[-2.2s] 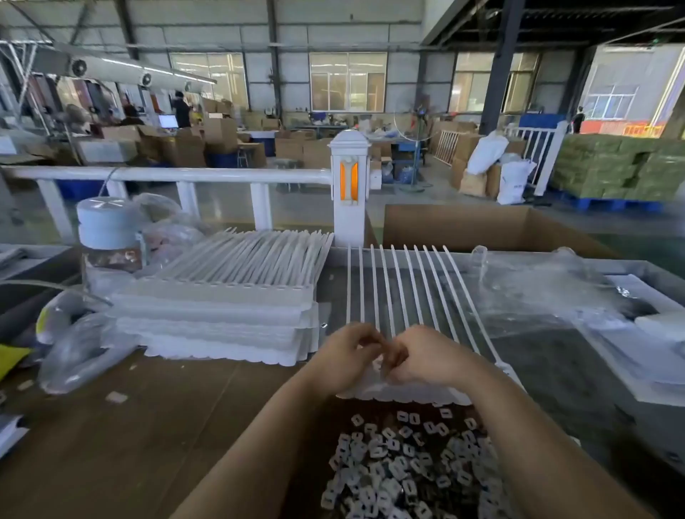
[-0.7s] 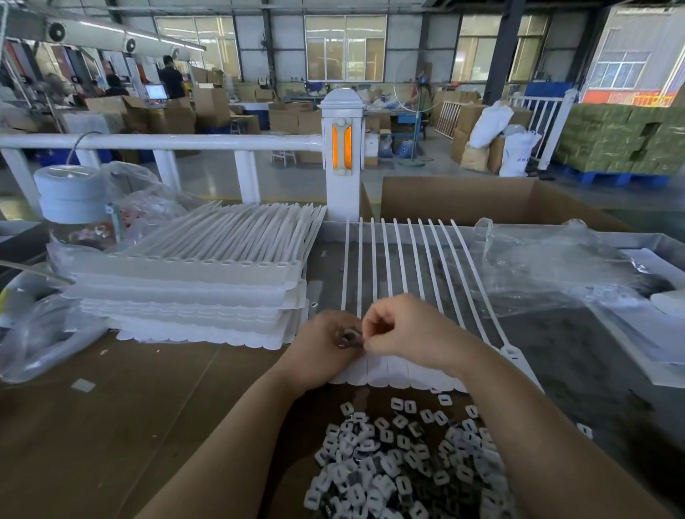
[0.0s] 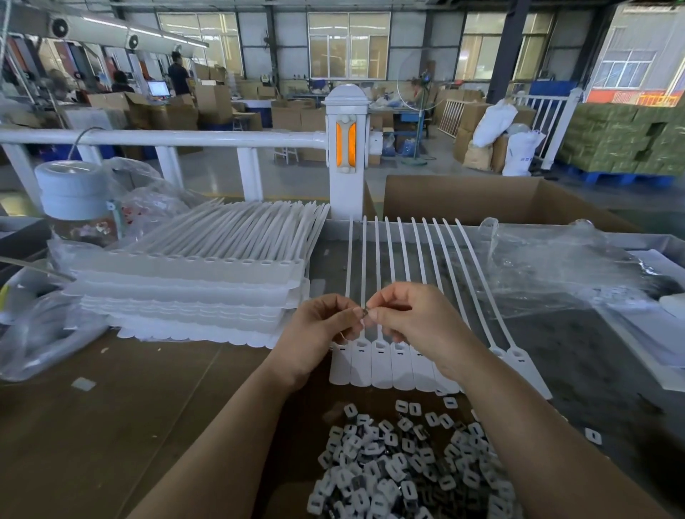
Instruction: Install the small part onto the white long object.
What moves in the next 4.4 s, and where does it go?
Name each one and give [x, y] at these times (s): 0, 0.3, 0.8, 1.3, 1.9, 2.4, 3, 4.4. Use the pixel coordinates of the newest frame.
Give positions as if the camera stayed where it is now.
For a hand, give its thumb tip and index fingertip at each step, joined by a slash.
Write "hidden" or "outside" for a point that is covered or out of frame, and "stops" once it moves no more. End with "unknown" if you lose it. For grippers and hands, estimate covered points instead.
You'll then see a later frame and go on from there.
small metal locking clip: [365, 311] [364, 313] [355, 313] [344, 337] [345, 341] [344, 341] [344, 342] hidden
left hand: [360, 309]/[364, 320] [361, 311]/[364, 321] [354, 304]/[359, 316] [347, 323]/[343, 329] [345, 331]/[343, 332] [342, 328]/[342, 328] [342, 326]/[344, 326] [340, 337]/[345, 333]
right hand: [370, 310]/[369, 307] [368, 308]/[364, 311] [371, 308]/[368, 310] [374, 316]/[371, 323] stops

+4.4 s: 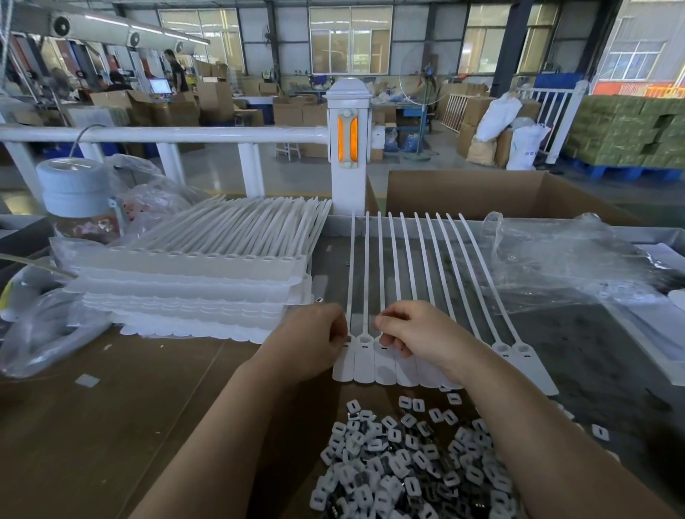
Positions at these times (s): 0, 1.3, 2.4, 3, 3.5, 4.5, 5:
small white plastic cap: hidden hidden [377, 314] [370, 315] [348, 335] stops
left hand: [342, 333]/[347, 330] [381, 363]/[385, 362] [374, 317]/[377, 310] [365, 313]/[369, 310] [345, 323]/[345, 329] [345, 328]/[337, 333] [343, 326]/[339, 335]
right hand: [375, 316]/[370, 319] [375, 315]/[370, 321] [377, 312]/[372, 315] [376, 309]/[372, 313] [375, 322]/[370, 323] [375, 330]/[367, 329] [373, 333]/[368, 329]

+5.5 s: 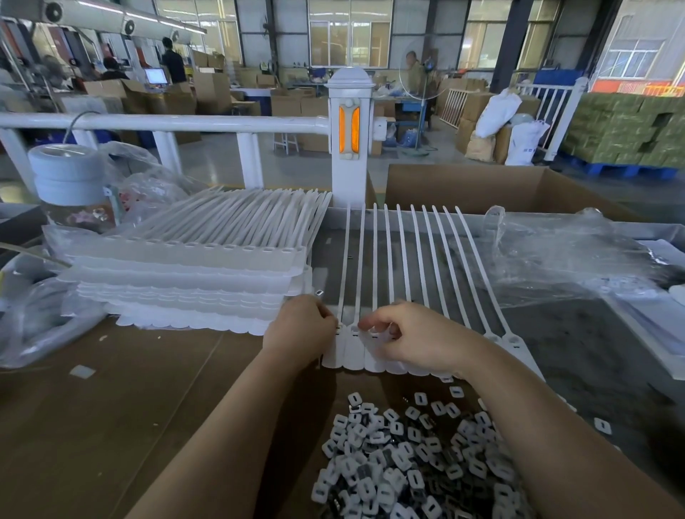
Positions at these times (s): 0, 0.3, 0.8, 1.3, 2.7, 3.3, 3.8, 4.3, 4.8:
small metal locking clip: hidden hidden hidden hidden [377, 325] [371, 356] [369, 356] [366, 317] [365, 307]
left hand: [332, 313]/[332, 319] [359, 315]/[351, 316] [411, 400]/[418, 392] [432, 445]/[440, 414] [380, 329]/[376, 330] [358, 344]/[361, 343] [352, 342]/[350, 346] [365, 310]/[364, 326] [356, 303]/[361, 310]
right hand: [367, 340]/[353, 322] [385, 324]/[354, 313] [382, 302]/[368, 308] [385, 306]/[370, 313] [383, 304]/[370, 307] [377, 344]/[369, 331] [366, 360]/[363, 352] [366, 317]/[365, 317] [366, 300]/[365, 303]

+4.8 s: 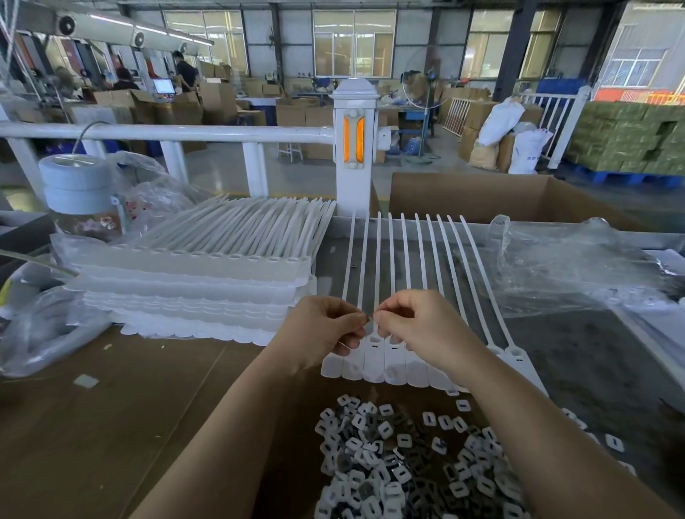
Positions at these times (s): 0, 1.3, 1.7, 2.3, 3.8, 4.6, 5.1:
small metal locking clip: [370, 318] [358, 336] [358, 336] [358, 337] hidden hidden hidden
small white plastic cap: hidden hidden hidden hidden [361, 375] [376, 319] [356, 332]
left hand: [362, 314]/[366, 320] [360, 324]/[355, 327] [361, 326]/[355, 328] [360, 330]/[355, 326] [356, 319]/[365, 317] [366, 311]/[375, 315] [353, 316]/[356, 321]
right hand: [372, 310]/[370, 313] [378, 327]/[375, 325] [377, 327]/[375, 324] [376, 326]/[374, 322] [356, 372]/[352, 369] [377, 314]/[376, 313] [381, 322]/[379, 324]

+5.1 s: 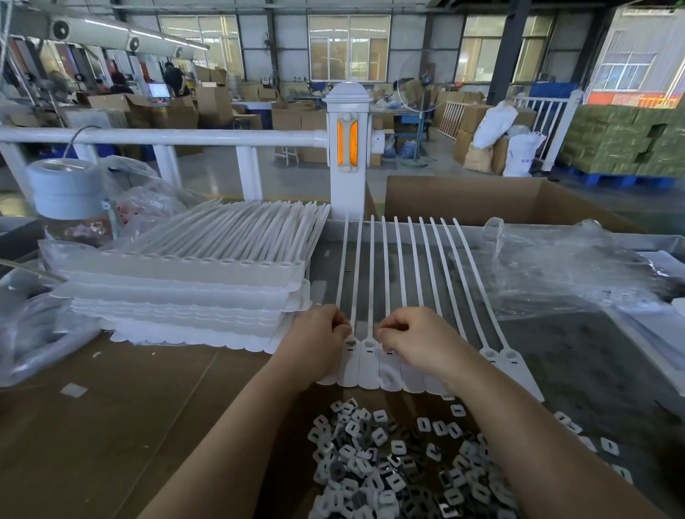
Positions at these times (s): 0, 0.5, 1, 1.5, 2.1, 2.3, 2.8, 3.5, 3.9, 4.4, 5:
small metal locking clip: hidden hidden hidden [392, 416] [381, 398] [376, 389] [375, 324] [371, 317] [378, 320] [373, 342] [372, 343]
left hand: [346, 320]/[349, 325] [351, 327]/[350, 328] [353, 335]/[349, 328] [354, 335]/[352, 329] [351, 329]/[353, 329] [354, 323]/[355, 322] [369, 314]/[371, 331] [365, 313]/[369, 324] [373, 312]/[372, 323] [374, 331]/[368, 338] [372, 338]/[366, 337]
right hand: [375, 327]/[372, 329] [373, 327]/[371, 328] [372, 332]/[367, 329] [389, 421]/[381, 403] [376, 398]/[379, 391] [378, 392]/[379, 384] [380, 324]/[382, 324] [383, 308]/[378, 309] [380, 313]/[375, 319] [382, 322]/[383, 324] [380, 326]/[382, 325]

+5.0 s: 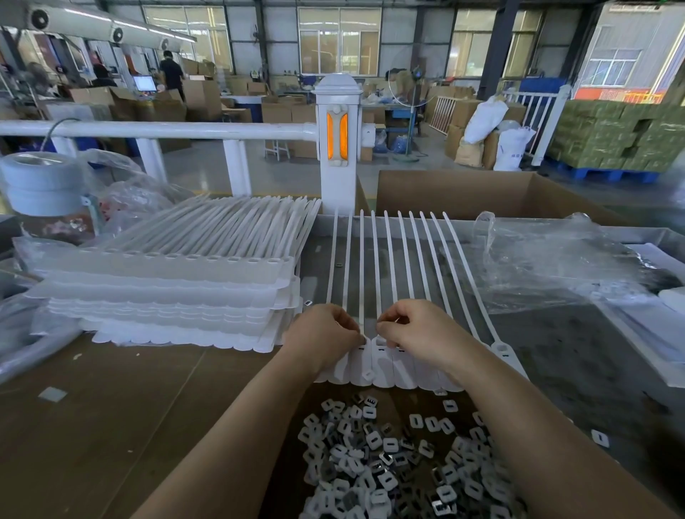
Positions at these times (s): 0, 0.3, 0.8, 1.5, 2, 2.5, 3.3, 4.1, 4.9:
left hand: [364, 333]/[358, 333] [365, 331]/[362, 335] [358, 337]/[369, 335] [352, 339]/[365, 334] [354, 339]/[367, 336] [353, 339]/[368, 336] [352, 341]/[368, 334] [367, 320]/[371, 321] [366, 315]/[366, 323]

